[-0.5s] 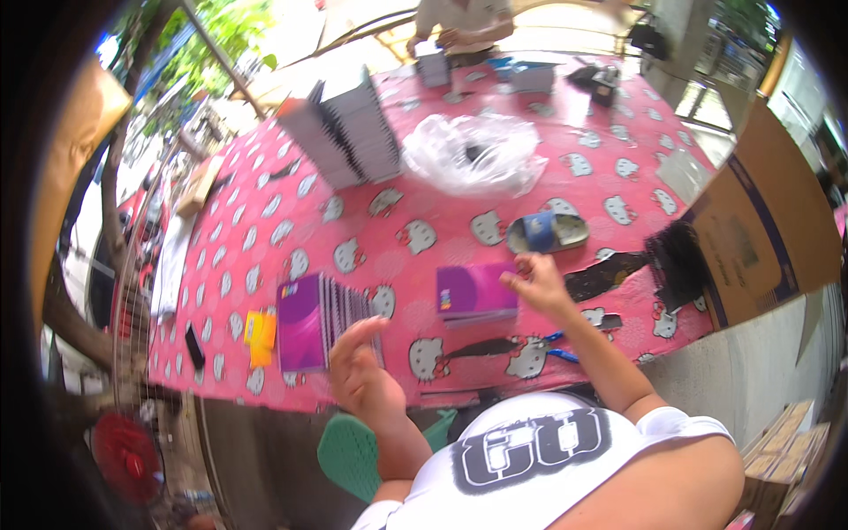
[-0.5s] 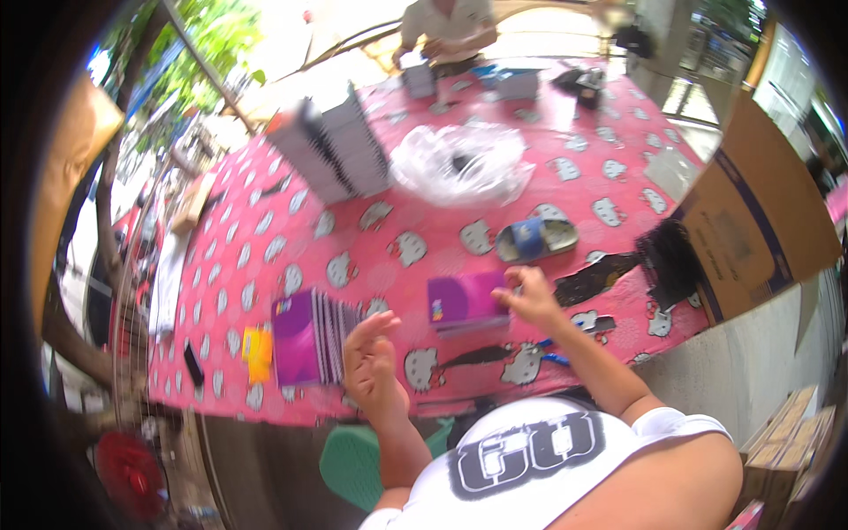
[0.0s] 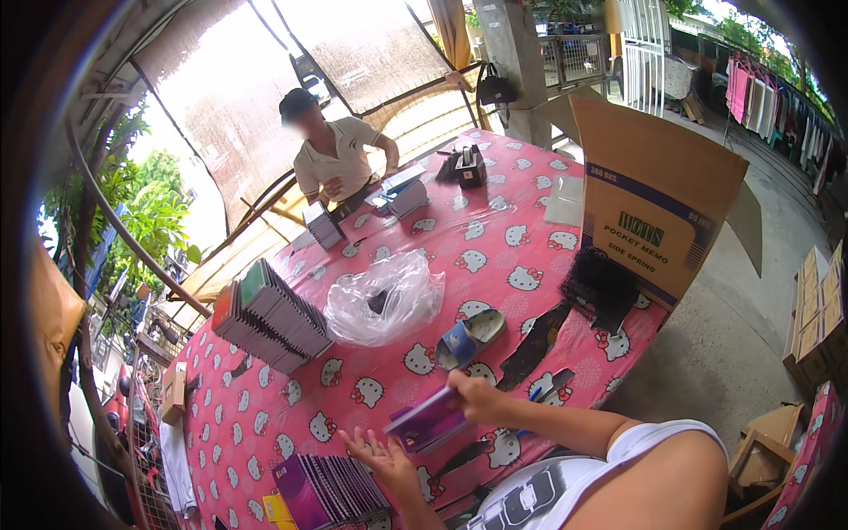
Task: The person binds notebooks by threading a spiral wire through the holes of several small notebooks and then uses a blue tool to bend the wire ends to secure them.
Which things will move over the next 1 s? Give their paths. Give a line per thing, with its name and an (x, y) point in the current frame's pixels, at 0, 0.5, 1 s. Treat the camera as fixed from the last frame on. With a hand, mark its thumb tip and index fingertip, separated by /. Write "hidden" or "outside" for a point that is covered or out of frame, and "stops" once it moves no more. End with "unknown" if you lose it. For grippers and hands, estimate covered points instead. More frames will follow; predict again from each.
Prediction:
left hand: (395, 439)/(356, 424) (432, 414)/(427, 407) (441, 410)/(436, 404)
right hand: (450, 401)/(450, 388) (456, 404)/(457, 391) (580, 312)/(587, 305)

